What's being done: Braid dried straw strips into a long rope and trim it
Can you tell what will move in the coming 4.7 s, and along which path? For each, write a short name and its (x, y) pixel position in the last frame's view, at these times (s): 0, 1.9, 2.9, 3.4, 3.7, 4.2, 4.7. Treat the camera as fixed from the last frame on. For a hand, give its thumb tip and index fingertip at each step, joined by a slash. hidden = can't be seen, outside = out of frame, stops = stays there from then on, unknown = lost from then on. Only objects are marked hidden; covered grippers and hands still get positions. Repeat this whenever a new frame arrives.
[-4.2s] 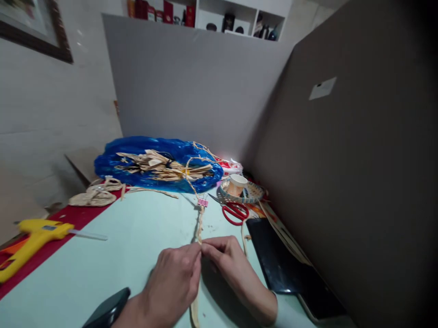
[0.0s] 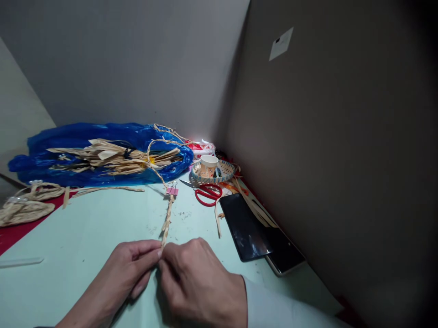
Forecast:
right hand: (167, 266)/(168, 273) (163, 255)/(161, 274) (162, 283)/(164, 278) (166, 245)/(166, 256) (155, 262)/(158, 278) (161, 258)/(161, 286) (158, 262)/(150, 285)

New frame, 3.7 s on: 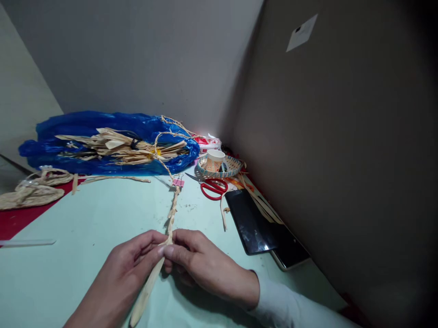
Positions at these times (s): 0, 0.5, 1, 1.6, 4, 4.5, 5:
braided straw rope: (175, 199) (176, 197) (175, 197) (175, 199) (198, 98) (190, 130) (186, 156)
left hand: (174, 243)/(171, 250) (162, 261)/(165, 260) (162, 257)/(162, 268) (174, 250)/(159, 272) unknown
right hand: (163, 249)/(167, 265) (169, 246)/(169, 273) (166, 249)/(159, 271) (178, 253)/(185, 273) (194, 30)/(190, 18) (207, 59)/(205, 53) (187, 160)/(189, 159)

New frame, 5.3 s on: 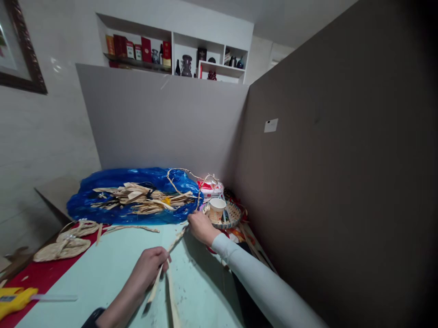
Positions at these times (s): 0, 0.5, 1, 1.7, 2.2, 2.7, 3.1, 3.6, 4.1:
braided straw rope: (194, 212) (196, 210) (185, 218) (183, 212) (189, 214) (191, 216) stops
pink binder clip: hidden hidden hidden (184, 214) (192, 217) stops
left hand: (172, 247)/(169, 261) (169, 232)/(160, 242) (171, 240)/(161, 250) (171, 239)/(165, 252) (186, 249)/(183, 259) unknown
right hand: (186, 227)/(188, 220) (185, 230)/(187, 222) (189, 223)/(188, 216) (191, 223)/(187, 216) (178, 251)/(177, 256) (184, 244)/(184, 252) (184, 249)/(186, 253) (187, 248)/(186, 254) (188, 251)/(188, 252)

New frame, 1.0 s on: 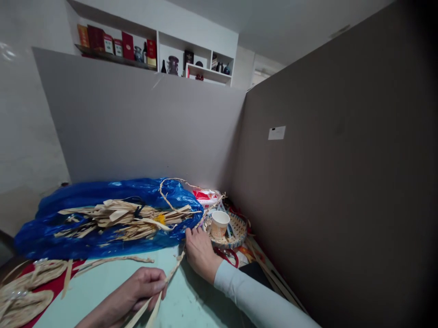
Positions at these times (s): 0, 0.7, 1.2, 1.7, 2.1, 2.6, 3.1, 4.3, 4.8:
braided straw rope: (187, 242) (184, 235) (193, 238) stops
pink binder clip: hidden (184, 237) (199, 245) stops
left hand: (175, 282)/(161, 296) (175, 281)/(167, 300) (196, 292)/(190, 304) unknown
right hand: (189, 245)/(187, 237) (192, 245)/(186, 238) (185, 295)/(183, 300) (192, 284)/(192, 295) (192, 291)/(195, 296) (197, 289)/(195, 299) (196, 292)/(196, 293) (195, 290)/(197, 301) (200, 297)/(196, 303)

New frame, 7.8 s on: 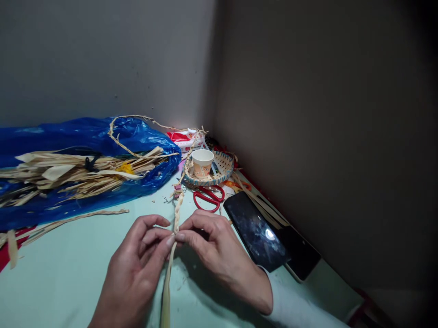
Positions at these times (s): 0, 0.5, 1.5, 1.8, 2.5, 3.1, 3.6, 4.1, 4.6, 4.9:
braided straw rope: (180, 190) (179, 188) (171, 195) (169, 195) (169, 188) (174, 192) (184, 195) (177, 191) (180, 189) (181, 188)
left hand: (176, 236)/(166, 225) (177, 263)/(191, 249) (174, 225)/(176, 230) (170, 227)/(169, 240) (176, 230)/(170, 231) (183, 237)/(178, 233) (191, 240)/(183, 236) (175, 229)/(165, 228) (170, 234)/(170, 233) (175, 258)/(187, 246)
right hand: (177, 230)/(178, 243) (179, 227)/(175, 240) (174, 236)/(167, 250) (170, 247)/(167, 254) (179, 245)/(177, 257) (176, 225)/(179, 234) (185, 215)/(194, 224) (169, 240)/(176, 242) (175, 229)/(184, 230) (178, 226)/(183, 233)

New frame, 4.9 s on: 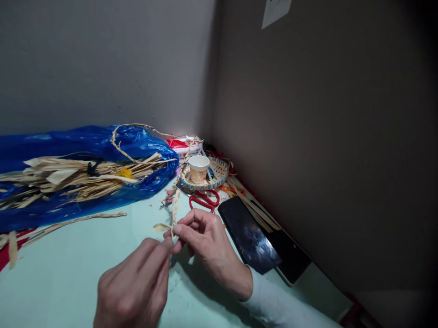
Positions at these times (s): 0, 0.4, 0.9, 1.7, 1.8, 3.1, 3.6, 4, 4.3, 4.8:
braided straw rope: (176, 191) (169, 191) (164, 194) (163, 194) (164, 194) (176, 197) (178, 197) (178, 198) (179, 199) (174, 196)
left hand: (168, 257)/(180, 246) (168, 247)/(176, 239) (171, 229)/(164, 249) (169, 230)/(164, 240) (169, 230)/(165, 241) (164, 230)/(155, 222) (161, 233)/(159, 233) (165, 256)/(179, 246) (164, 265)/(185, 242) (175, 230)/(176, 232)
right hand: (171, 226)/(176, 233) (172, 227)/(176, 234) (175, 234)/(169, 228) (152, 267)/(156, 261) (169, 227)/(169, 231) (157, 245)/(163, 242) (166, 232)/(174, 235) (164, 231)/(175, 237) (164, 232)/(172, 237) (165, 240)/(167, 241)

